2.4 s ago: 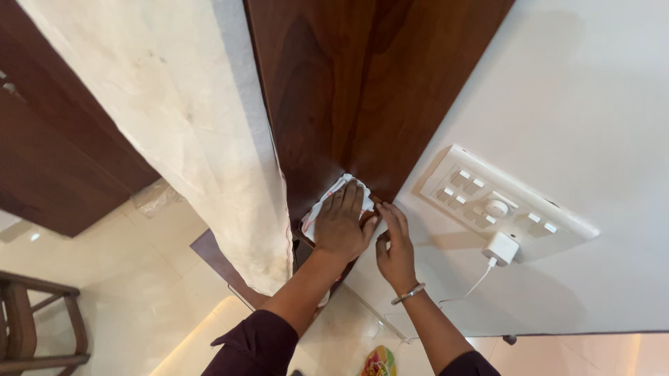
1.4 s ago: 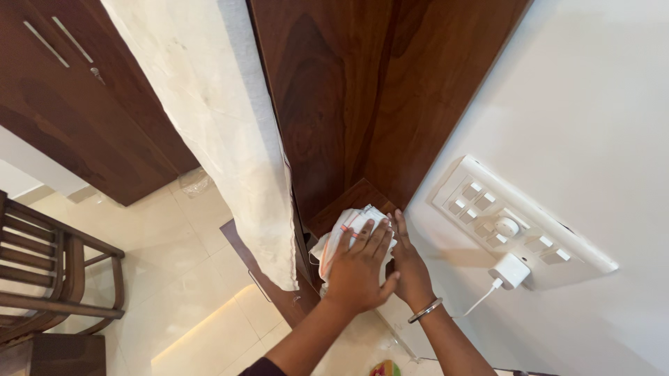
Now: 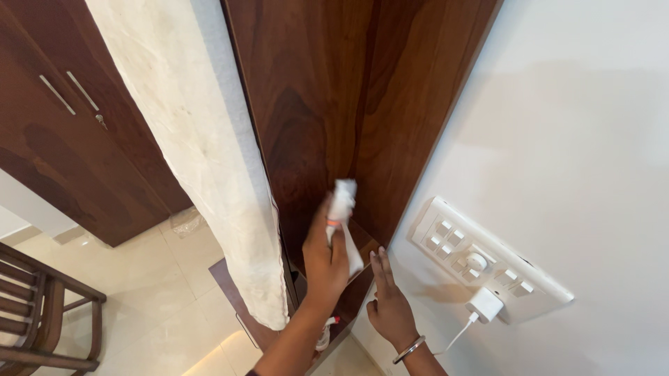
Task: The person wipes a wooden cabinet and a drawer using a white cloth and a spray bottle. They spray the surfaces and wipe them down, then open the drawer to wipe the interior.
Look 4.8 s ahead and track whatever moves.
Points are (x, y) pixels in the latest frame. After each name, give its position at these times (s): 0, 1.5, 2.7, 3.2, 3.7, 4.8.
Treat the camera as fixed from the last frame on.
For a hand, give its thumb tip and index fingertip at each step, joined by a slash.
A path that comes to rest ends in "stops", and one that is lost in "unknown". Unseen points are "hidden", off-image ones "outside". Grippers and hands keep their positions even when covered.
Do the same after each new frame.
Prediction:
white cloth with orange stripes: (343, 221) (385, 131) outside outside (385, 104) (360, 212)
left hand: (337, 227)/(331, 196) (391, 147)/(376, 116) outside outside (390, 121)/(376, 79) (373, 230)/(350, 200)
right hand: (376, 304)/(375, 252) (437, 121)/(454, 73) (435, 136)/(428, 124) (430, 137)/(428, 125) (432, 136)/(441, 131) (430, 136)/(437, 145)

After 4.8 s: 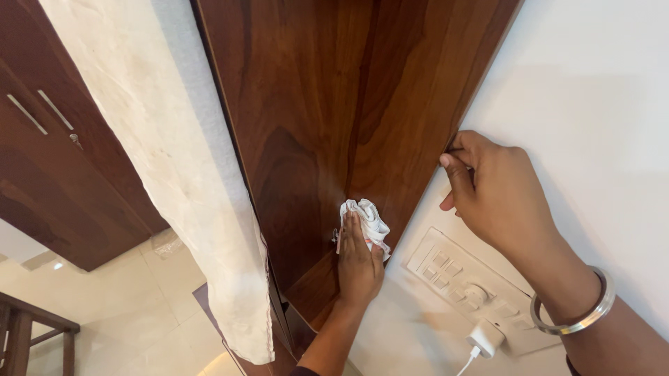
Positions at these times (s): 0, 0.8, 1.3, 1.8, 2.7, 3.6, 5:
white cloth with orange stripes: (364, 227) (399, 207) outside outside (335, 268) (383, 259) outside
left hand: (377, 245)/(353, 214) (418, 233)/(396, 194) (511, 34)/outside (461, 24)/outside (320, 271)/(328, 243) (262, 295)/(266, 284) (255, 317)/(254, 272)
right hand: (444, 157)/(450, 166) (449, 158)/(449, 168) (458, 167)/(444, 168) (465, 171)/(456, 169) (433, 269)/(431, 234) (376, 276)/(380, 250) (172, 67)/outside

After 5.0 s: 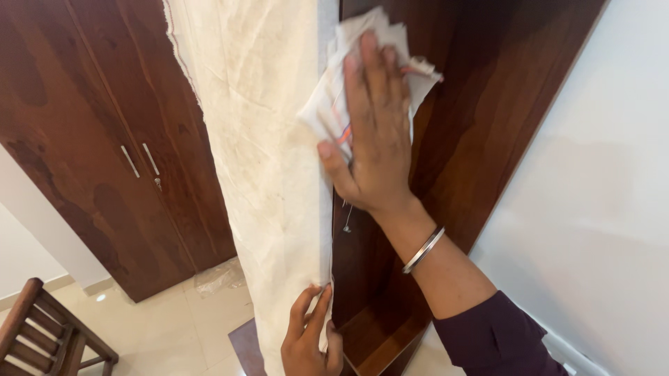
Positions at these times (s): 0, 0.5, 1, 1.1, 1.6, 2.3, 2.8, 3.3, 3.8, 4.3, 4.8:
white cloth with orange stripes: (368, 84) (438, 37) (438, 101) (430, 126) (454, 49) (442, 61) (414, 186) (381, 268) (363, 289) (364, 285) (350, 231)
left hand: (325, 329)/(327, 288) (327, 328)/(315, 301) (347, 254)/(346, 208) (362, 193)/(363, 135) (361, 158)/(344, 96) (338, 167)/(331, 101) (342, 201)/(321, 157) (331, 251)/(316, 228) (330, 251)/(317, 228) (330, 256)/(316, 234) (322, 262)/(311, 236)
right hand: (324, 135)/(356, 64) (393, 64)/outside (399, 129)/(442, 79) (395, 153)/(438, 101) (407, 67)/(460, 11) (399, 88)/(447, 15) (385, 202)/(425, 167) (365, 272)/(391, 258) (359, 284)/(354, 277) (347, 290)/(375, 277) (339, 271)/(346, 225)

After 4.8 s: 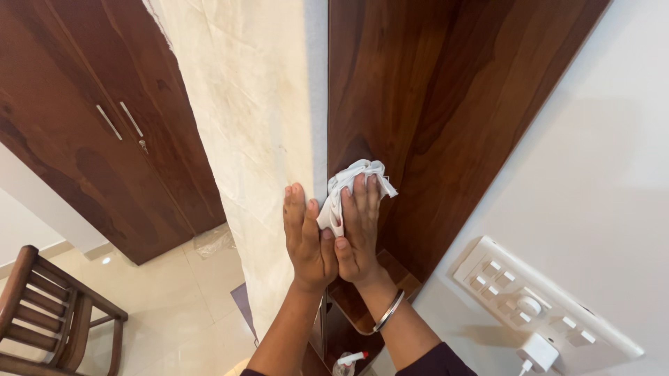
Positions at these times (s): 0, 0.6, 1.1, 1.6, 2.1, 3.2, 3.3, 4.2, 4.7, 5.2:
white cloth with orange stripes: (353, 192) (358, 61) outside outside (420, 107) (358, 256) (354, 265) (351, 134) outside (430, 23)
left hand: (324, 227)/(312, 199) (323, 241)/(314, 214) (342, 221)/(327, 184) (355, 86)/outside (350, 140)/(303, 75) (336, 242)/(305, 223) (335, 243)/(304, 223) (335, 268)/(301, 244) (333, 184)/(287, 128) (341, 178)/(301, 116)
right hand: (343, 236)/(349, 186) (323, 106)/(343, 24) outside outside (389, 135)/(424, 85) (363, 247)/(350, 244) (357, 252)/(342, 250) (326, 172)/(342, 112) outside (428, 34)/outside

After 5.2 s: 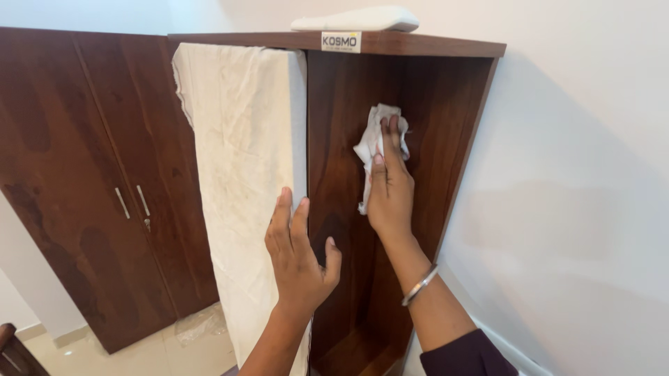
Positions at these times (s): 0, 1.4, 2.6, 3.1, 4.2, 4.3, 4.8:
white cloth with orange stripes: (380, 146) (390, 119) (351, 122) (366, 303) (348, 339) (348, 346) (376, 373)
left hand: (326, 238)/(302, 199) (375, 119)/(381, 106) (348, 160)/(385, 113) (373, 331)/(383, 308) (357, 361)/(369, 332) (357, 371)/(370, 345) (366, 372)/(363, 353)
right hand: (379, 153)/(382, 120) (460, 115)/(494, 33) (444, 123)/(479, 40) (375, 315)/(391, 272) outside outside outside/(397, 361)

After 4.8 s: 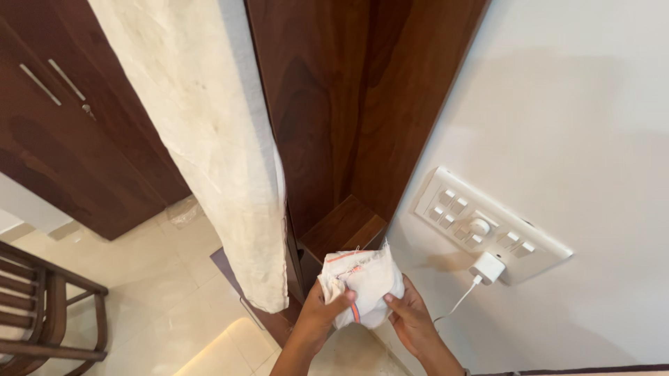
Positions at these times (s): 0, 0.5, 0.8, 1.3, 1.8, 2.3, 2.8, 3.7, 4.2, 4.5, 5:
white cloth with orange stripes: (361, 285) (381, 299) (380, 320) (363, 333) (266, 357) (190, 338) (175, 265) (176, 209) (204, 197) (219, 218) (211, 229)
clear spray bottle with red and white trigger: (326, 315) (326, 315) (338, 308) (313, 318) outside outside (37, 243) (128, 138) (179, 138) (221, 160) (242, 158)
left hand: (349, 287)/(346, 267) (335, 297)/(333, 290) (337, 327)/(338, 307) (316, 325)/(316, 316) outside/(160, 368) (17, 366)/(31, 345) (41, 221)/(59, 214) (144, 126)/(153, 131) (199, 125)/(203, 133) (245, 143)/(248, 153) (280, 138)/(283, 147)
right hand: (387, 294)/(383, 270) (401, 300)/(401, 282) (401, 320)/(402, 300) (382, 328)/(375, 309) (287, 319)/(269, 314) (209, 294)/(190, 297) (188, 237)/(172, 240) (196, 208)/(197, 199) (221, 200)/(229, 191) (230, 228)/(242, 219) (210, 245)/(232, 245)

